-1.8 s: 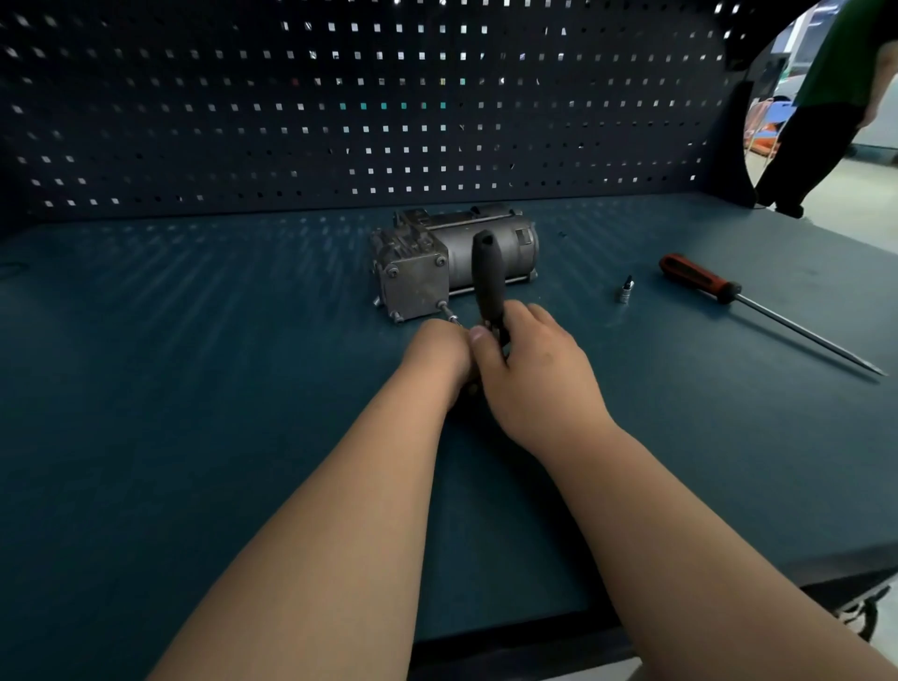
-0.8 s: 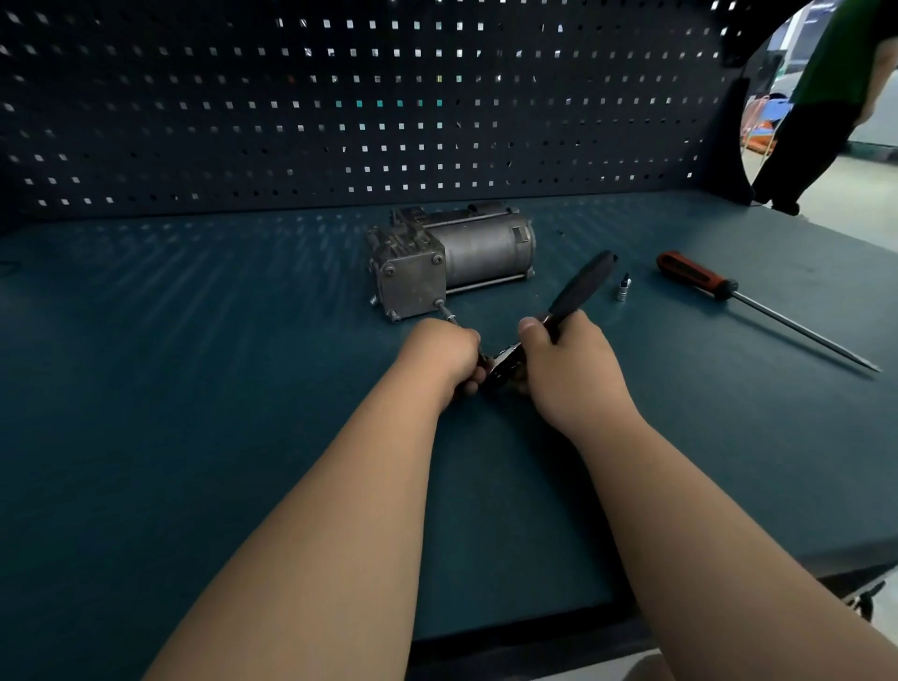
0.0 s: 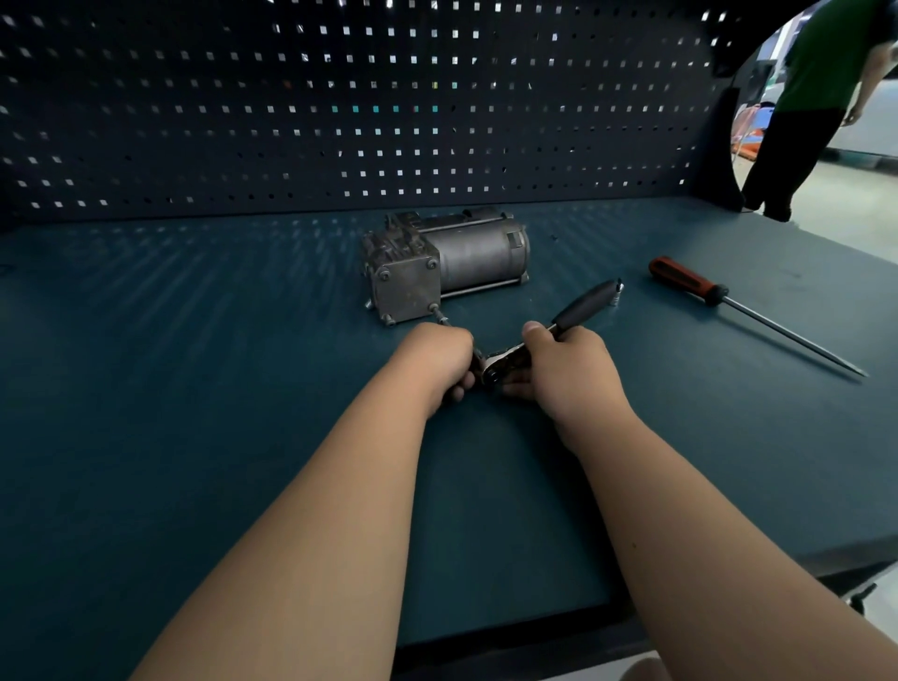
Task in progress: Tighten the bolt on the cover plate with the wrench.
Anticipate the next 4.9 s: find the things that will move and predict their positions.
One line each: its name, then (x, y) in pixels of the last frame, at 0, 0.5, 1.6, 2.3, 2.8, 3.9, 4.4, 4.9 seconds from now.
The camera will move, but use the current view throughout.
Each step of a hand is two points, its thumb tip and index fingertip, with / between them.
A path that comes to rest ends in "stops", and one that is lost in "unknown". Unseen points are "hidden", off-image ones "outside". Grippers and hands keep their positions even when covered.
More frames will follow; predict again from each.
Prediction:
black-handled ratchet wrench with extension: (547, 333) (522, 316) (547, 337) (490, 330) (549, 342) (550, 340) (501, 325) (536, 326)
right hand: (524, 322)/(517, 349) (499, 315)/(506, 334) (520, 336)/(510, 356) (468, 330)/(483, 345) (532, 342)/(517, 356) (533, 334)/(524, 341) (481, 326)/(487, 326) (516, 322)/(513, 331)

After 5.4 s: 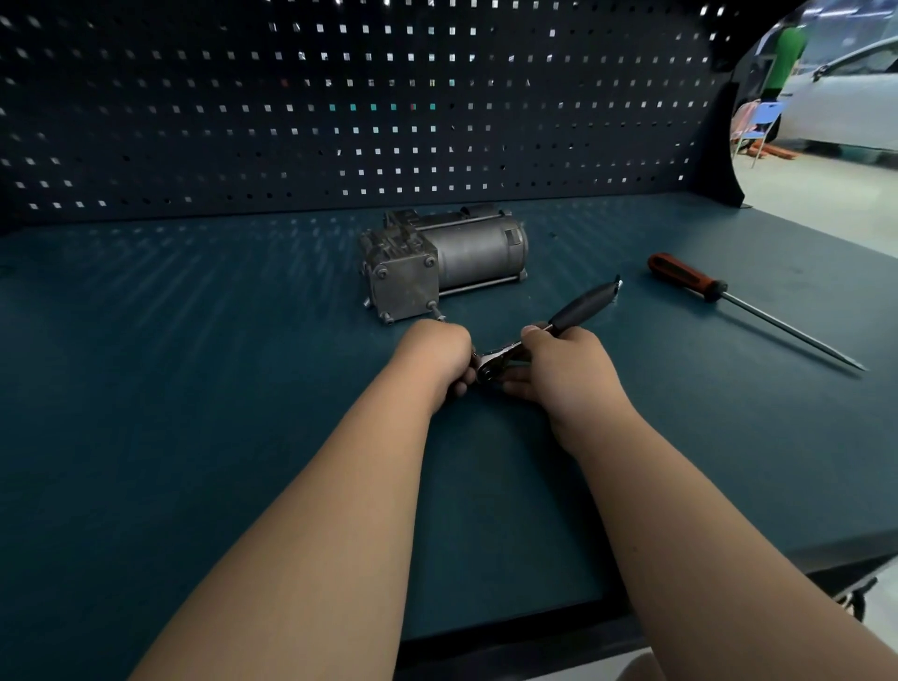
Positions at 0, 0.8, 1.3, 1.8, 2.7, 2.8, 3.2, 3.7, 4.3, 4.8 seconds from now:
black-handled ratchet wrench with extension: (544, 331) (531, 321) (543, 333) (494, 325) (489, 331) (467, 343) (528, 328) (533, 326) (449, 347) (525, 323)
left hand: (455, 346)/(476, 361) (458, 345)/(470, 362) (460, 344)/(476, 363) (471, 336)/(467, 361) (461, 339)/(469, 350) (461, 343)/(467, 349) (458, 335)/(465, 351) (459, 331)/(461, 347) (456, 344)/(443, 335) (461, 330)/(460, 350)
right hand: (523, 327)/(516, 337) (510, 312)/(506, 328) (513, 329)/(516, 339) (464, 360)/(485, 342) (462, 355)/(485, 342) (460, 360)/(482, 349) (482, 338)/(496, 352) (490, 332)/(506, 347) (448, 351)/(459, 333) (489, 333)/(503, 339)

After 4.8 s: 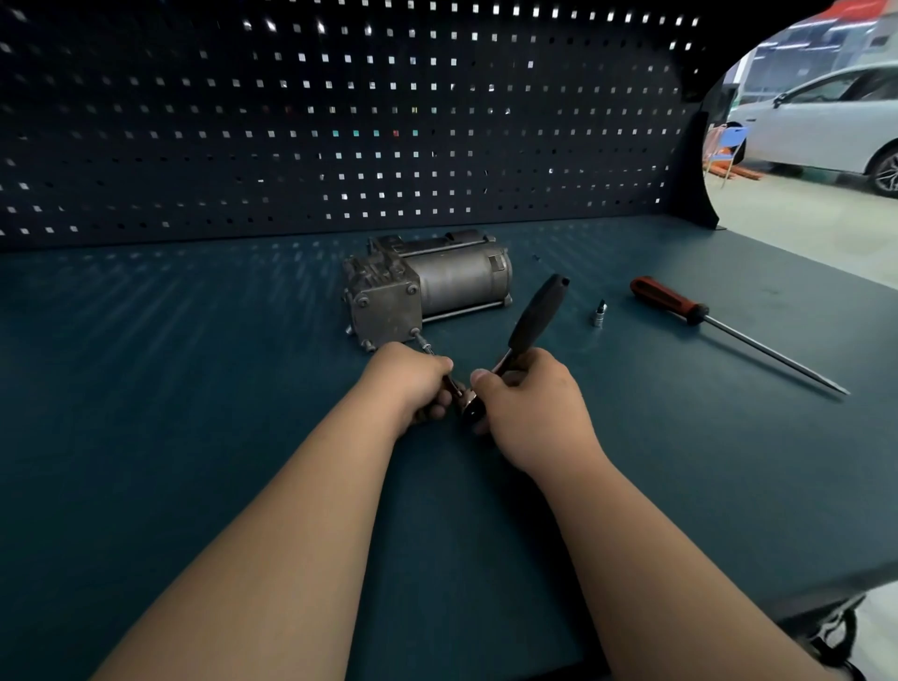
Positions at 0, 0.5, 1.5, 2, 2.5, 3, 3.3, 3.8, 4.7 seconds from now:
black-handled ratchet wrench with extension: (512, 352) (507, 354) (521, 361) (504, 358) (489, 354) (491, 357) (491, 356) (507, 358) (586, 355)
left hand: (447, 360)/(446, 381) (444, 361)/(445, 380) (445, 364)/(443, 385) (444, 367)/(443, 387) (451, 365)/(443, 384) (377, 331)/(342, 271) (389, 326)/(360, 267) (393, 325)/(362, 274) (420, 326)/(388, 301)
right hand: (476, 364)/(491, 370) (464, 370)/(477, 393) (489, 348)/(488, 399) (470, 354)/(485, 392) (457, 349)/(474, 388) (457, 355)/(478, 398) (462, 354)/(486, 400) (479, 350)/(497, 402) (557, 337)/(558, 374)

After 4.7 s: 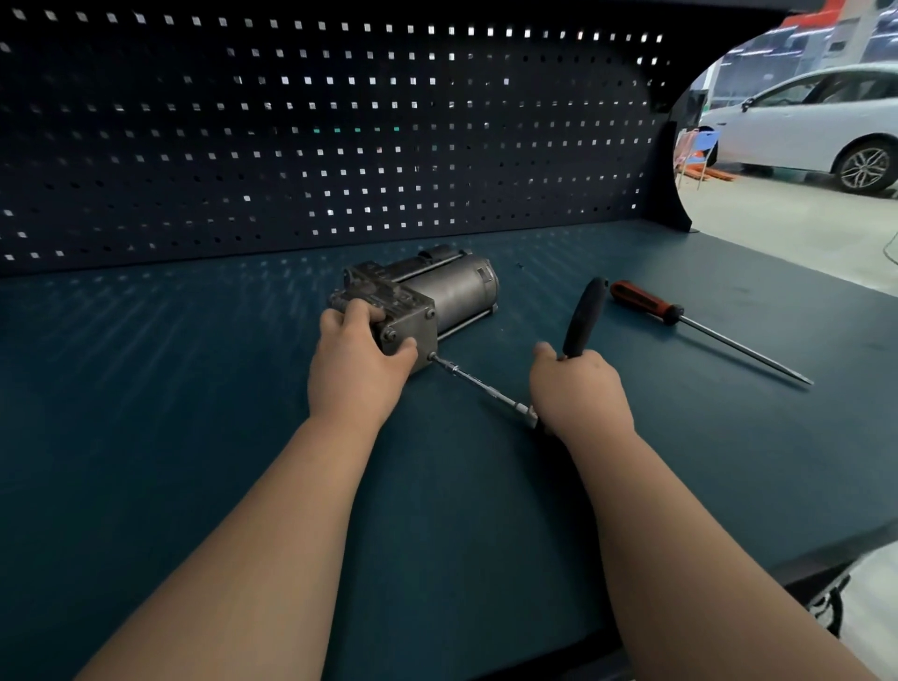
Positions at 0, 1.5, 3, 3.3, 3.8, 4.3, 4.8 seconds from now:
black-handled ratchet wrench with extension: (570, 358) (551, 355) (540, 372) (548, 364) (489, 375) (514, 360) (517, 375)
left hand: (410, 336)/(379, 314) (392, 352)/(379, 309) (388, 344)/(388, 359) (399, 331)/(411, 367) stops
right hand: (541, 342)/(544, 377) (474, 397)/(460, 393) (491, 349)/(471, 367) (493, 349)/(465, 369) (453, 374)/(472, 392) (448, 384)/(457, 384) (457, 374)/(460, 393)

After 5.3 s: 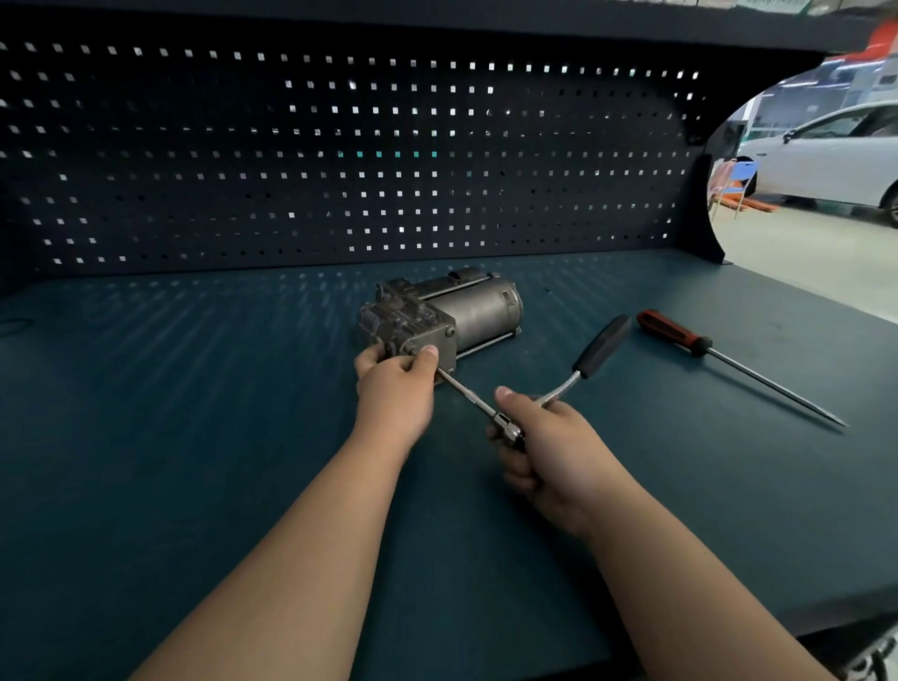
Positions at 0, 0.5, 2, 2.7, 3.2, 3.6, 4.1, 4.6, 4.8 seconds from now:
black-handled ratchet wrench with extension: (570, 382) (477, 421) (564, 395) (464, 419) (554, 381) (546, 413) (533, 384) (542, 377) (561, 387)
right hand: (493, 389)/(500, 415) (471, 428)/(472, 410) (509, 379)/(496, 406) (459, 423)/(466, 396) (489, 392)/(485, 407) (506, 387)/(498, 421) (476, 400)/(486, 410) (481, 387)/(482, 409) (499, 384)/(493, 405)

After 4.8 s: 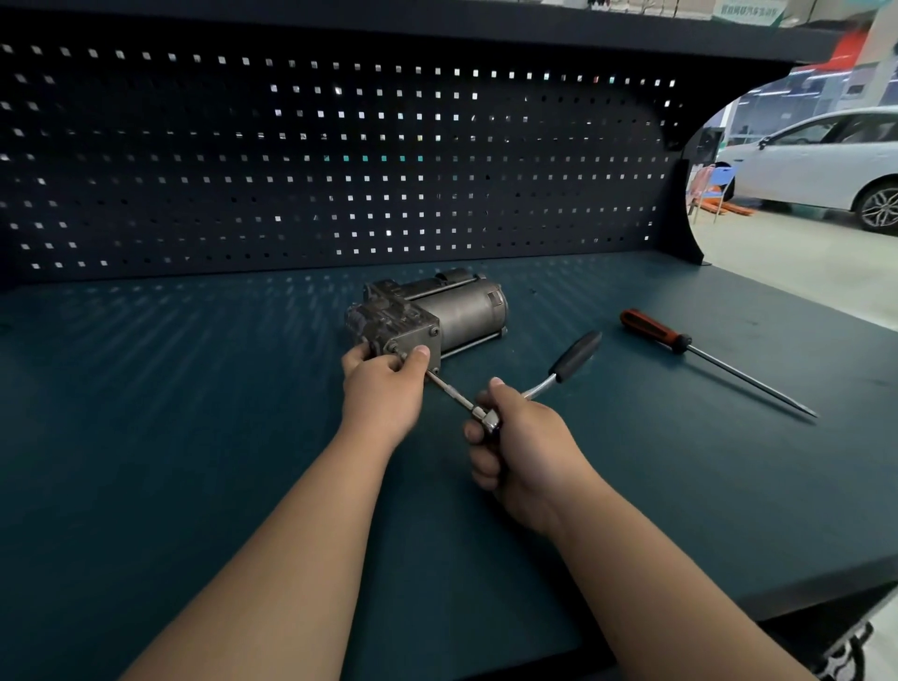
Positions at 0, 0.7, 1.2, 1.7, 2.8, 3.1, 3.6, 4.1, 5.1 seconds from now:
black-handled ratchet wrench with extension: (546, 383) (453, 400) (539, 381) (526, 375) (503, 379) (531, 397) (449, 397) (495, 370) (444, 392)
left hand: (418, 345)/(421, 383) (413, 354)/(405, 362) (414, 343)/(421, 378) (418, 347)/(421, 380) (416, 345)/(421, 370) (417, 344)/(420, 377) stops
right hand: (486, 381)/(480, 402) (439, 407)/(456, 394) (484, 378)/(474, 410) (468, 388)/(473, 407) (449, 387)/(445, 408) (473, 385)/(460, 407) (439, 413)/(442, 395) (444, 380)/(438, 403) (444, 396)/(441, 403)

